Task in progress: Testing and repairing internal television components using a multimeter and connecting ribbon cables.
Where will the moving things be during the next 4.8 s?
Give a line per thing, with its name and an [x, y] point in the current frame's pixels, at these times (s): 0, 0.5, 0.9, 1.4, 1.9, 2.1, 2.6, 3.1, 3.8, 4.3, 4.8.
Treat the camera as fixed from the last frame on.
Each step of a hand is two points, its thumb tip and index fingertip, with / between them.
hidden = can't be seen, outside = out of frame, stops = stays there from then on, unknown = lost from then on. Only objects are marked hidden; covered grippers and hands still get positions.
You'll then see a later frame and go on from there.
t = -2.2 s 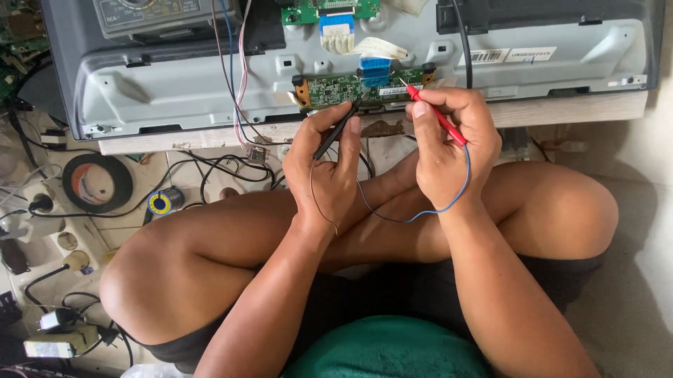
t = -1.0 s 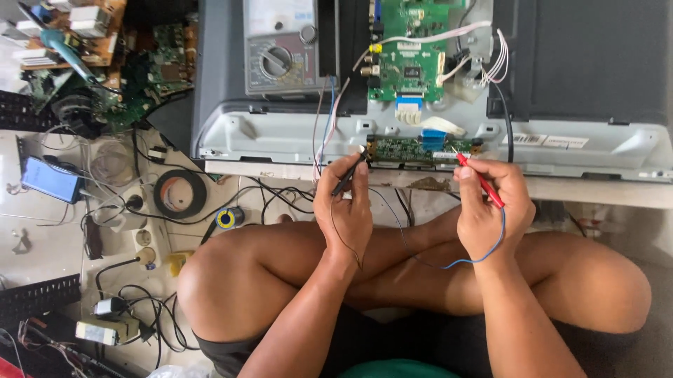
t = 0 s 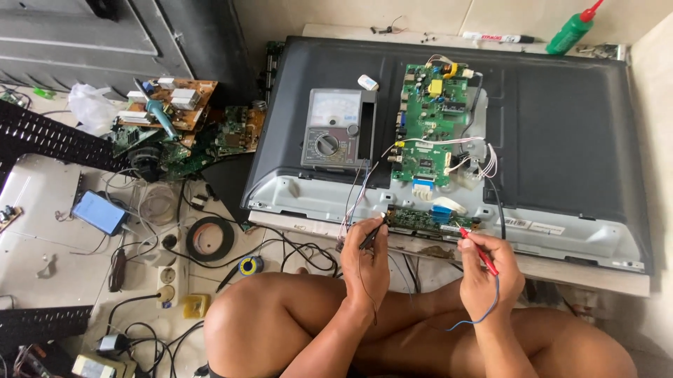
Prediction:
red multimeter probe: [478, 250] [478, 251] [481, 252] [483, 252] [432, 298] [433, 308] [401, 269] [374, 242] stops
black multimeter probe: [371, 235] [372, 234] [372, 234] [373, 234] [411, 276] [422, 276] [499, 262] [478, 253] [470, 247] stops
left hand: [383, 232]/[383, 223] [383, 231]/[381, 224] [379, 229]/[378, 222] [383, 231]/[381, 223] [424, 269]/[423, 258] [437, 277]/[428, 268] [412, 288]/[419, 244] [382, 239]/[385, 217] [387, 230]/[387, 222] stops
right hand: [467, 241]/[471, 238] [466, 241]/[469, 237] [467, 240]/[468, 238] [469, 241]/[471, 239] [419, 288]/[422, 276] [430, 273]/[438, 255] [476, 243]/[477, 239] [468, 241]/[472, 240] [460, 238]/[464, 239] stops

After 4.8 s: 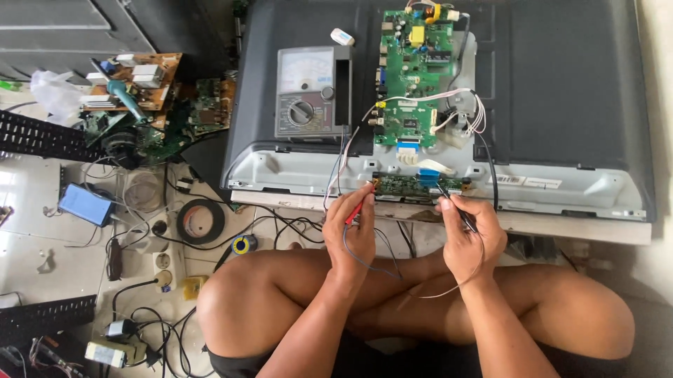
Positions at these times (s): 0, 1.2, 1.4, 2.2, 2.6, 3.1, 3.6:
red multimeter probe: [355, 210] [358, 211] [357, 210] [359, 208] [383, 259] [408, 303] [416, 278]
black multimeter probe: [455, 208] [458, 211] [458, 210] [463, 213] [434, 270] [430, 319] [434, 305]
gray analog multimeter: [312, 92] [312, 92] [312, 92] [312, 92] [312, 92] [312, 92] [319, 78]
left hand: [372, 195]/[372, 187] [373, 196]/[374, 187] [373, 196]/[374, 187] [376, 198]/[376, 188] [398, 257]/[402, 249] [342, 132]/[321, 111] [369, 107]/[289, 65]
right hand: [446, 199]/[452, 200] [448, 202]/[453, 200] [449, 201]/[452, 200] [449, 200]/[453, 200] [425, 277]/[421, 269] [438, 321]/[413, 327] [439, 300]/[439, 309]

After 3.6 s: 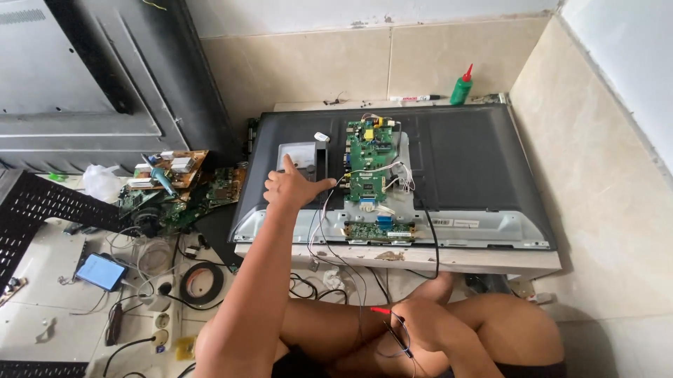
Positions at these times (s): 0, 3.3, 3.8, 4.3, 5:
right hand: [401, 329]/[402, 337] [478, 349]/[472, 347] [373, 319]/[369, 311] [380, 314]/[378, 307] [375, 317]/[373, 310]

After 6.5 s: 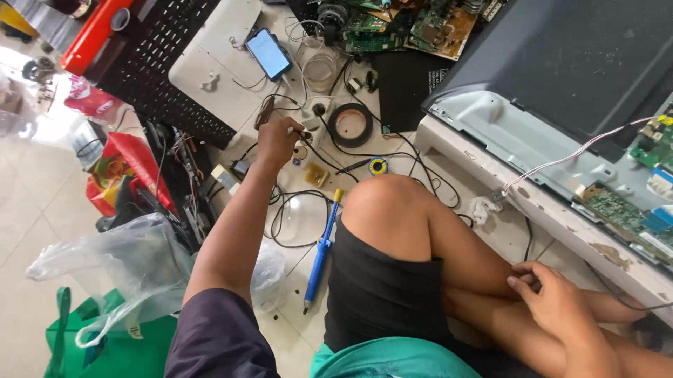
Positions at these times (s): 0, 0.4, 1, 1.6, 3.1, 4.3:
black power plug with cord: [296, 133] [307, 135] [312, 138] [323, 144] stops
black remote control: hidden hidden hidden hidden [361, 216] [445, 178]
left hand: [296, 132]/[302, 129] [297, 134]/[304, 129] [303, 134]/[300, 130] [292, 130]/[297, 124] [354, 224]/[361, 217] [434, 199]/[430, 171]
right hand: [512, 281]/[513, 272] [513, 280]/[514, 273] [515, 279]/[518, 269] [530, 292]/[531, 277] [527, 310]/[544, 299] [526, 310]/[535, 285]

